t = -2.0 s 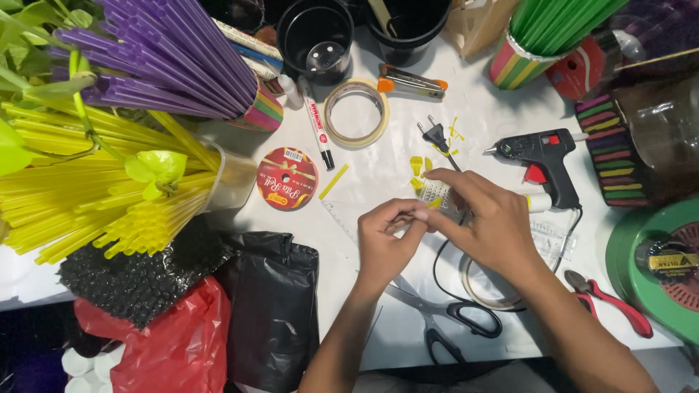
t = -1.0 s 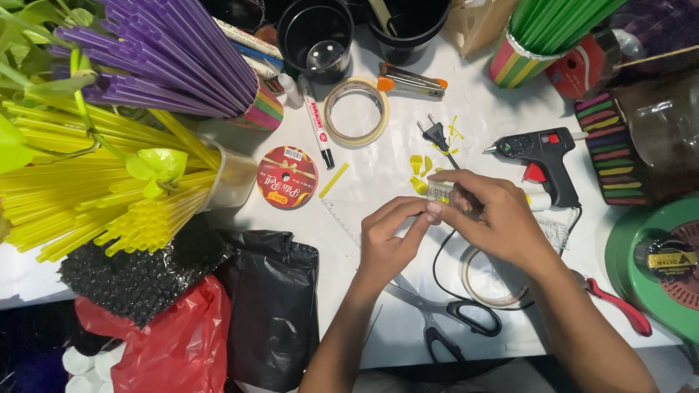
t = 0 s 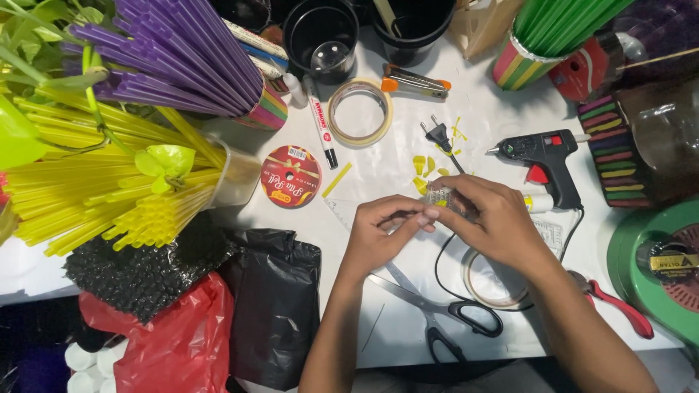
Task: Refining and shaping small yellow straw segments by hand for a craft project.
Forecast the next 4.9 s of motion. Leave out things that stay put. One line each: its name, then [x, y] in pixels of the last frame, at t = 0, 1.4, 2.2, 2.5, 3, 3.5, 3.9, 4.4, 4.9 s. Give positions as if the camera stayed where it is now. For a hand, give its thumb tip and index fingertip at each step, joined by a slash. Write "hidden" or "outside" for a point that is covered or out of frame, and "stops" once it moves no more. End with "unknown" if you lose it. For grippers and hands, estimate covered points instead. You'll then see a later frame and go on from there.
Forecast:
small yellow straw piece: [440, 203] [443, 195] [440, 216] [445, 218] [449, 217] [442, 208] [449, 202] [445, 219] [443, 214]
clear plastic straight ruler: [443, 198] [442, 189] [438, 202] [439, 203] [465, 208] [445, 193] [441, 193] [446, 197] [482, 187]
right hand: [430, 211]/[433, 189] [436, 201]/[445, 199] [439, 203]/[434, 223] [448, 201]/[442, 226] [468, 196]/[489, 222] [447, 207]/[458, 200] [437, 206]/[456, 201] [448, 201]/[459, 221] [493, 180]/[499, 218]

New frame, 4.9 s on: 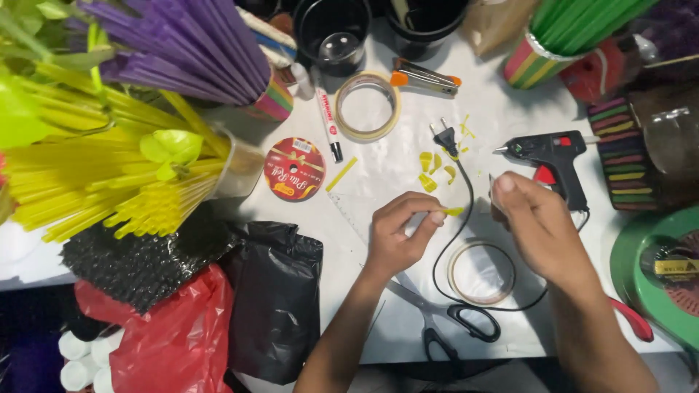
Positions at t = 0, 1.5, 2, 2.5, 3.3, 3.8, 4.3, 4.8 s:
small yellow straw piece: [452, 212] [453, 203] [457, 201] [452, 218] [446, 209] [451, 200] [453, 219] [464, 220]
clear plastic straight ruler: [493, 186] [443, 193] [444, 196] [446, 207] [450, 189] [444, 195] [448, 208] [458, 214]
right hand: [505, 179]/[509, 218] [438, 208]/[443, 220] [445, 205]/[426, 208] [462, 215]/[436, 198] [450, 218]/[446, 165] [441, 209]/[442, 208] [462, 208]/[431, 210] [472, 213]/[434, 204]

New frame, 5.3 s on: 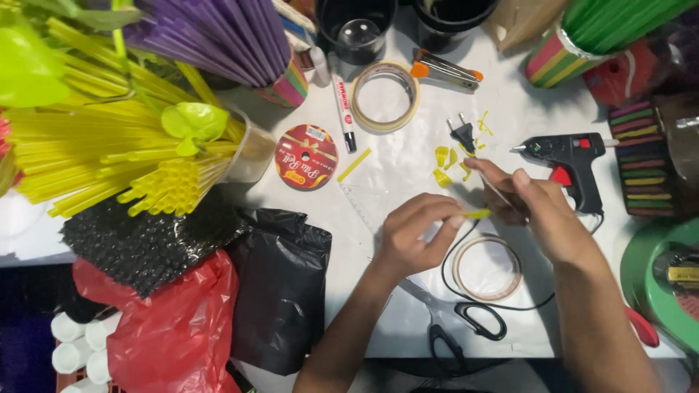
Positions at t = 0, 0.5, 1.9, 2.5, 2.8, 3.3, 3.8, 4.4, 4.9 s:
small yellow straw piece: [476, 214] [471, 199] [470, 201] [466, 199] [466, 201] [469, 198] [475, 211] [461, 194] [464, 193]
clear plastic straight ruler: [494, 190] [460, 191] [518, 186] [498, 198] [503, 199] [502, 198] [502, 201] [506, 182] [461, 183]
left hand: [456, 214]/[460, 212] [451, 204]/[456, 207] [447, 204]/[453, 206] [453, 201]/[464, 202] [454, 207]/[464, 208] [465, 207]/[468, 203] [468, 216]/[477, 214] [454, 203]/[453, 208] [455, 201]/[460, 201]
right hand: [515, 171]/[471, 164] [458, 209]/[451, 209] [525, 169]/[482, 156] [472, 197]/[473, 195] [472, 193]/[475, 196] [472, 197]/[476, 200] [484, 206]/[468, 217] [523, 186]/[495, 155] [485, 192]/[454, 174]

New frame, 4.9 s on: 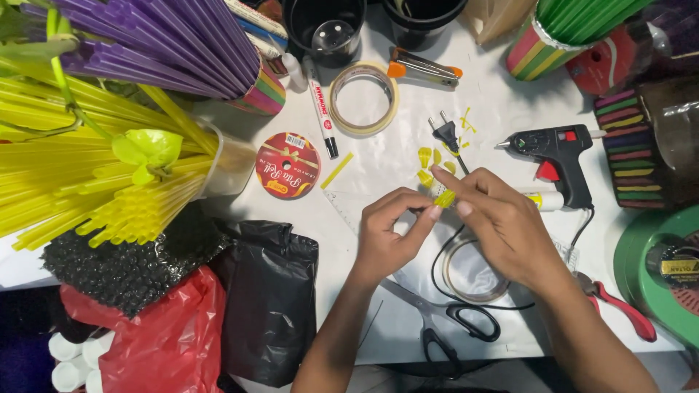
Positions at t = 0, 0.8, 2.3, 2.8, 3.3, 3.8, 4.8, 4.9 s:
small yellow straw piece: [444, 200] [449, 208] [441, 208] [443, 203] hidden hidden [459, 215] [460, 217]
clear plastic straight ruler: [441, 189] [443, 205] [442, 203] [446, 200] [443, 205] [451, 198] [453, 207] [453, 208]
left hand: [436, 208]/[441, 208] [443, 218]/[452, 219] [441, 214]/[452, 213] [440, 213]/[449, 211] [442, 216]/[452, 214] [438, 211]/[446, 210] [445, 218]/[454, 218] [444, 218]/[456, 218]
right hand: [466, 198]/[434, 179] [445, 221]/[434, 191] [444, 207]/[433, 190] [443, 209]/[436, 185] [447, 209]/[432, 192] [440, 212]/[443, 183] [461, 204]/[433, 198] [462, 203]/[432, 204]

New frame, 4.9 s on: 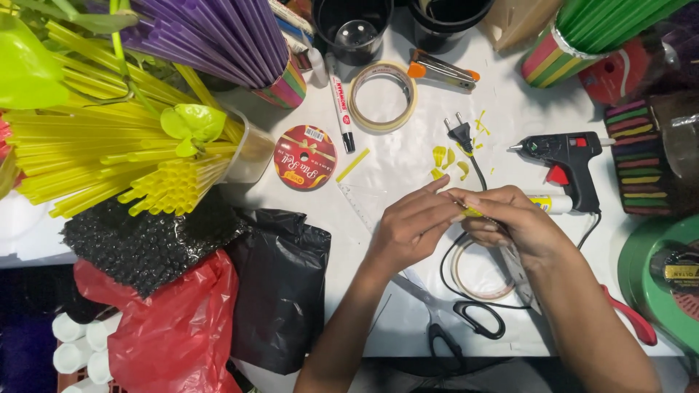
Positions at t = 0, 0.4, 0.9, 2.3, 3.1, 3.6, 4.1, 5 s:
small yellow straw piece: [472, 212] [467, 205] [457, 195] [453, 197] [453, 196] [452, 197] [460, 209] [451, 199]
clear plastic straight ruler: [464, 204] [487, 185] [451, 189] [450, 192] [476, 185] [452, 191] [456, 203] [451, 194]
left hand: [457, 212]/[470, 212] [454, 214]/[457, 212] [450, 205]/[453, 211] [455, 209]/[455, 214] [448, 204]/[451, 205] [457, 208]/[456, 212] [456, 213]/[464, 212] [455, 214]/[458, 217]
right hand: [474, 200]/[444, 200] [504, 174]/[475, 162] [456, 202]/[449, 177] [457, 197]/[435, 178] [496, 173]/[478, 214] [450, 200]/[446, 207] [469, 192]/[452, 225] [454, 204]/[439, 186]

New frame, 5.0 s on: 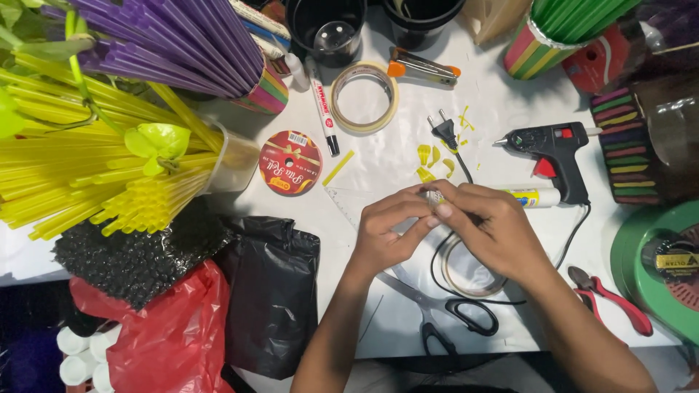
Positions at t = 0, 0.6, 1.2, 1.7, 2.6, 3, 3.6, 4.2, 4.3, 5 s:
small yellow straw piece: [435, 201] [436, 196] [444, 207] [435, 201] [444, 213] [435, 204] [449, 219] [448, 218] [446, 217] [437, 203]
clear plastic straight ruler: [435, 196] [436, 197] [454, 189] [434, 198] [453, 197] [434, 200] [499, 271] [467, 190] [447, 197] [436, 198]
right hand: [438, 206]/[423, 189] [436, 202]/[424, 182] [476, 179]/[446, 191] [439, 206]/[424, 191] [461, 190]/[437, 191] [434, 212]/[422, 193] [445, 193]/[447, 240] [477, 181]/[447, 182] [464, 200]/[438, 185] [437, 211]/[428, 185]

